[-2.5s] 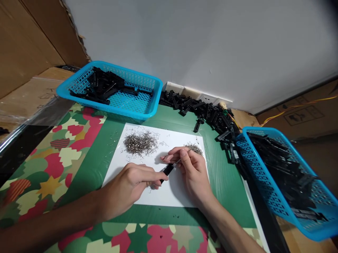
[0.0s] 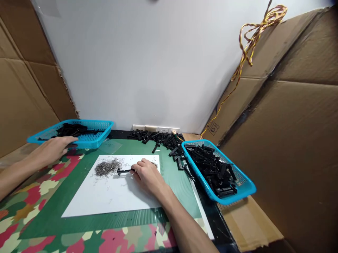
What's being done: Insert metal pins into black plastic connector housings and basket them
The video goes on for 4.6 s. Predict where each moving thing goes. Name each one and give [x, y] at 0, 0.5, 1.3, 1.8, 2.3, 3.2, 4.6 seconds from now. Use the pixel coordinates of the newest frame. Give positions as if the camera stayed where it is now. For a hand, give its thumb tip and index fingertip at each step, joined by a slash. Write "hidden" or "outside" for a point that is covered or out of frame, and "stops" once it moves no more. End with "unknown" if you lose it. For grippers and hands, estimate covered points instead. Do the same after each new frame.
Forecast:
blue basket with fewer black parts: [73, 133] [71, 135] [64, 134] [59, 133] stops
loose heap of black plastic parts: [161, 138] [161, 138] [161, 138] [161, 138] [155, 138] [153, 138] [148, 139]
left hand: [68, 146]/[77, 139] [56, 152]/[71, 144] unknown
right hand: [131, 172]/[133, 173] [131, 174]/[130, 178] [131, 172]/[133, 174] [129, 174]/[132, 176] [170, 144]/[169, 142] [169, 136]/[169, 134] [162, 129]/[163, 135]

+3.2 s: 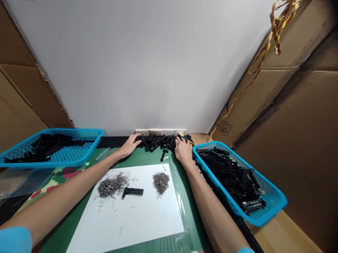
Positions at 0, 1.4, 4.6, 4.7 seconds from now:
loose heap of black plastic parts: [158, 142] [152, 144] [144, 145] [144, 145]
left hand: [140, 140]/[142, 134] [137, 136]/[139, 134] [223, 160]/[218, 161] [220, 164]/[217, 162]
right hand: [177, 140]/[177, 137] [169, 132]/[169, 138] unknown

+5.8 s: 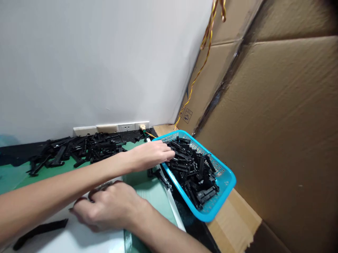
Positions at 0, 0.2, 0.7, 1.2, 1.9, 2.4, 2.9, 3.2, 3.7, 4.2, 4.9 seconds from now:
black plastic connector housing: hidden hidden hidden [75, 165] [2, 231] outside [16, 250] [8, 249] [9, 252] outside outside
thin metal rod tool: hidden hidden hidden hidden hidden hidden hidden outside outside [62, 238] outside
left hand: [166, 157]/[168, 160] [162, 152]/[169, 155] [165, 147]/[165, 150] [77, 167]/[94, 157] [13, 228]/[47, 194] outside/[46, 243] [24, 247]/[44, 241] [29, 237]/[42, 239] [32, 236]/[49, 231] [28, 239]/[59, 246] [37, 243]/outside
right hand: [80, 210]/[87, 207] [78, 212]/[88, 206] [111, 172]/[111, 170] [92, 215]/[90, 218] [87, 230]/[83, 238] [38, 247]/[41, 250] [38, 248]/[37, 251] [58, 233]/[34, 244] [49, 237]/[27, 240] [57, 222]/[50, 227] [56, 230]/[31, 246]

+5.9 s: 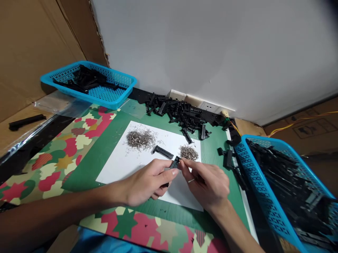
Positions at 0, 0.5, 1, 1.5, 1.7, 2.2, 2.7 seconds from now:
black plastic connector housing: [171, 171] [170, 172] [167, 168] [171, 176] [172, 179] [172, 180] [172, 183]
thin metal rod tool: [191, 181] [189, 177] [198, 170] [208, 163] [203, 163] [200, 165] [200, 171]
left hand: [180, 169]/[175, 179] [180, 168]/[177, 178] [175, 156]/[168, 174] [179, 163]/[173, 183] [180, 167]/[175, 187] [180, 169]/[174, 187] [182, 175]/[174, 192]
right hand: [185, 163]/[183, 163] [183, 162]/[180, 161] [196, 155]/[185, 148] [205, 159]/[197, 158] [197, 160]/[190, 160] [192, 163]/[186, 162] [193, 167]/[185, 167]

